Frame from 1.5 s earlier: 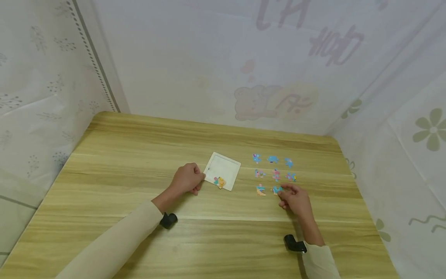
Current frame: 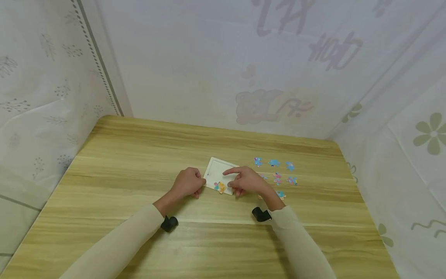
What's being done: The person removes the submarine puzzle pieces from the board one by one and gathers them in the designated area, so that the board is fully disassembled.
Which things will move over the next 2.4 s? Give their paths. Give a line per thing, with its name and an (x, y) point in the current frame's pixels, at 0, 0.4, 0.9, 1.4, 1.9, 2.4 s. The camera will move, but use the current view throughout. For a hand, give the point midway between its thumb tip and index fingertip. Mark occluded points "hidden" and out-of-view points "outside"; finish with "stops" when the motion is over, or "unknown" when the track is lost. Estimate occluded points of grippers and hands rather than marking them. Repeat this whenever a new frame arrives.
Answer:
yellow and blue puzzle piece: (220, 188) (220, 187) (221, 187) (250, 179) (292, 188) hidden
right hand: (221, 181) (214, 189) (216, 189) (248, 180) (290, 186) unknown

